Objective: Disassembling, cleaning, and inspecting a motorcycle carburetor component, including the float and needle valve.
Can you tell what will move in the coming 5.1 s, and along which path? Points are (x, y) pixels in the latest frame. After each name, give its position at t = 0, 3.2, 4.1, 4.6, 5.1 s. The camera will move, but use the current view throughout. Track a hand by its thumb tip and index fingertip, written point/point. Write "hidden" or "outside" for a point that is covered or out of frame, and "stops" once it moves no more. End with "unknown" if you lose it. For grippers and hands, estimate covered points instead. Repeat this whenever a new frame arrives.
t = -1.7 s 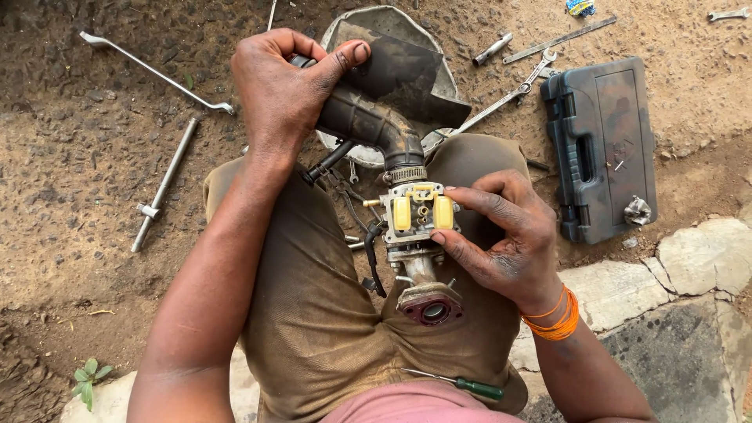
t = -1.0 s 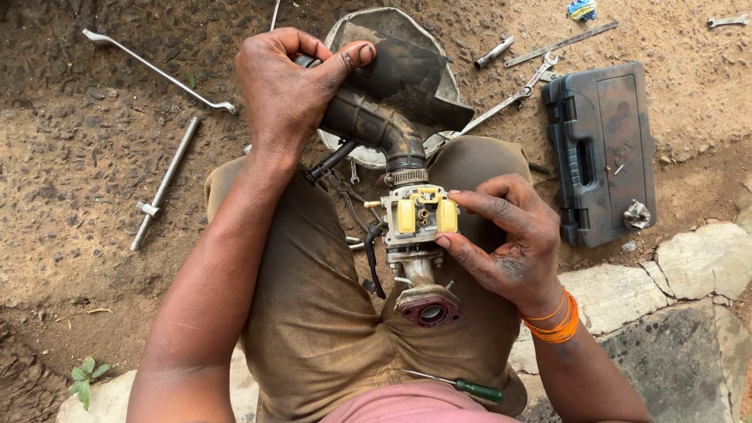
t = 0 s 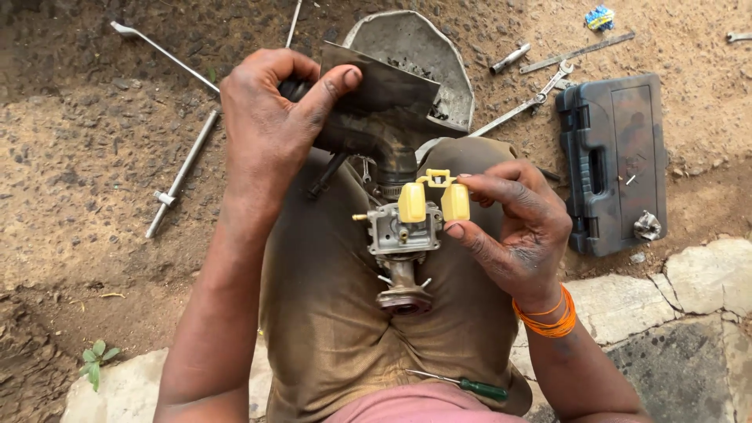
carburetor with black intake hose: (401, 211) (445, 234) (445, 234) (418, 245) (419, 247)
yellow plastic float: (435, 199) (246, 231) (377, 224) (374, 235) (379, 233)
left hand: (352, 72)/(321, 80) (299, 325)/(252, 295) (376, 260)/(346, 211) stops
right hand: (446, 227)/(466, 178) (461, 200)/(467, 197) (538, 205)/(547, 186) (443, 230)/(435, 202) (446, 230)/(434, 212)

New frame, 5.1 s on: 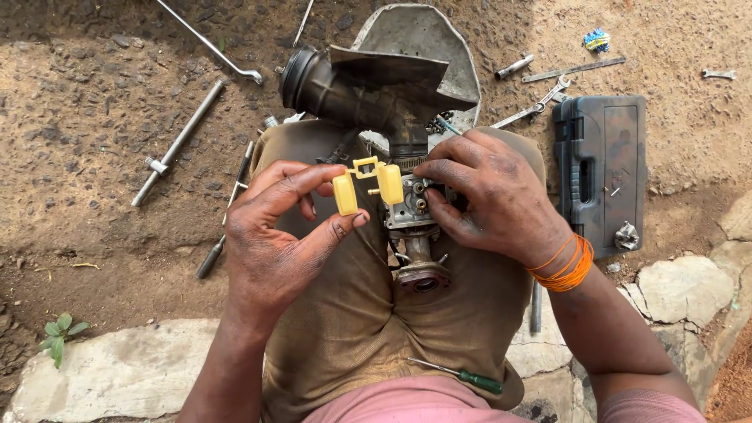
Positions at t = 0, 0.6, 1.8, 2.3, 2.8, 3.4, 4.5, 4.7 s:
yellow plastic float: (368, 186) (414, 177) (468, 181) (472, 186) (476, 192) (475, 191) (447, 196) (439, 209)
tiny needle valve: hidden (410, 155) (455, 161) (460, 167) (464, 172) (463, 173) hidden hidden
left hand: (362, 219)/(342, 165) (414, 219)/(387, 159) (472, 231)/(442, 168) (473, 234)/(445, 173) (468, 241)/(448, 183) (469, 239)/(447, 184) (432, 236)/(413, 185) (426, 243)/(412, 195)
right hand: (429, 197)/(419, 177) (468, 185)/(456, 173) (462, 172)/(460, 153) (466, 176)/(450, 159) (476, 181)/(455, 162) (476, 178)/(464, 160) (513, 207)/(512, 157) (480, 249)/(502, 186)

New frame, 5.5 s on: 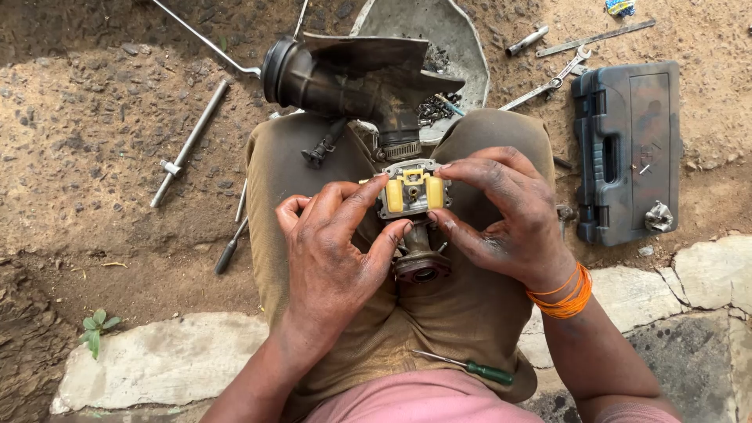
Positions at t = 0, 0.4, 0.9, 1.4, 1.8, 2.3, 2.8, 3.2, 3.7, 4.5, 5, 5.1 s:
carburetor with black intake hose: (408, 172) (408, 172) (408, 172) (408, 172) (408, 172) (408, 172) (413, 177) (412, 177) (437, 180) (466, 210) (480, 226) (490, 226)
yellow plastic float: (414, 192) (411, 190) (414, 192) (412, 193) (412, 191) (410, 194) (407, 197) (405, 193) (416, 199) (307, 258) (414, 248) (421, 245)
left hand: (405, 230)/(383, 178) (401, 221)/(382, 179) (400, 222)/(384, 181) (399, 219)/(384, 181) (399, 219)/(384, 181) (401, 221)/(383, 182) (406, 215)/(389, 170) (400, 205)/(393, 169) (403, 196)/(397, 179) (300, 228)/(291, 222) (405, 232)/(400, 224) (409, 229)/(406, 222)
right hand: (436, 211)/(446, 171) (434, 208)/(442, 170) (436, 211)/(443, 173) (433, 209)/(436, 176) (432, 208)/(434, 179) (429, 213)/(435, 186) (434, 213)/(423, 193) (441, 217)/(417, 192) (472, 213)/(460, 194) (624, 218)/(623, 222) (596, 180)/(588, 185) (606, 180)/(596, 183)

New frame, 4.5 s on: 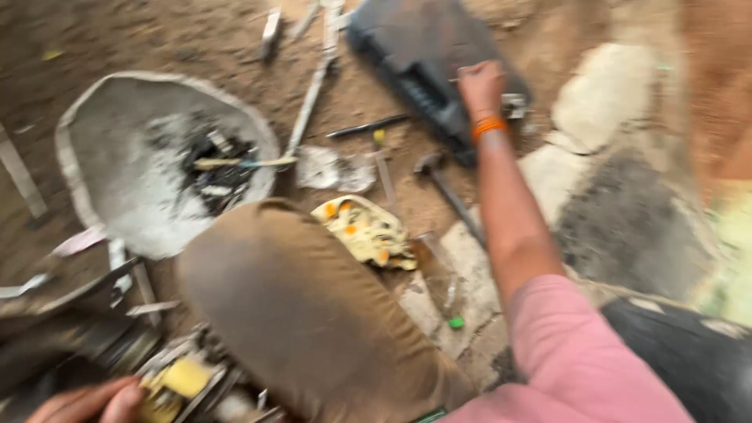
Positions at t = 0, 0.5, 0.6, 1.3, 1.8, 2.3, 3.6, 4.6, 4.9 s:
carburetor with black intake hose: (113, 355) (136, 364) (138, 358) (122, 384) (127, 379) (127, 378) (97, 392) (139, 345) (106, 368)
yellow plastic float: (174, 385) (144, 385) (146, 379) (134, 394) (141, 390) (143, 391) (114, 402) (148, 365) (116, 391)
left hand: (135, 374)/(128, 372) (112, 387)/(113, 374) (109, 383)/(112, 371) (103, 392)/(109, 381) (111, 385)/(119, 377) (116, 385)/(126, 375) (76, 414)/(75, 385) outside outside
right hand: (473, 64)/(476, 68) (364, 91)/(366, 98) (344, 104)/(343, 110) (146, 363)/(115, 364) (133, 359)/(103, 355) (138, 373)/(102, 368) (161, 348)/(138, 346) (185, 405)/(190, 378) outside

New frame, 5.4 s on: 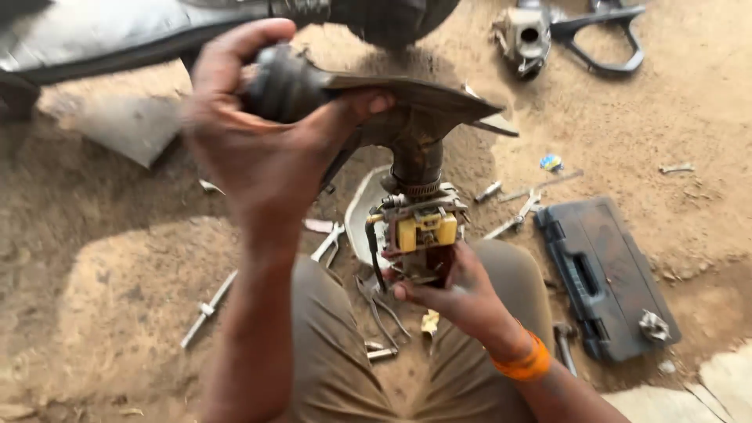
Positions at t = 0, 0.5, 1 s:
carburetor with black intake hose: (418, 211) (451, 121) (408, 108)
yellow plastic float: (427, 231) (448, 140) (417, 133)
left hand: (377, 83)/(288, 29) (443, 85)/(398, 75) (403, 77)/(398, 67)
right hand: (401, 289)/(407, 230) (399, 201)/(410, 152) (394, 195)/(437, 122)

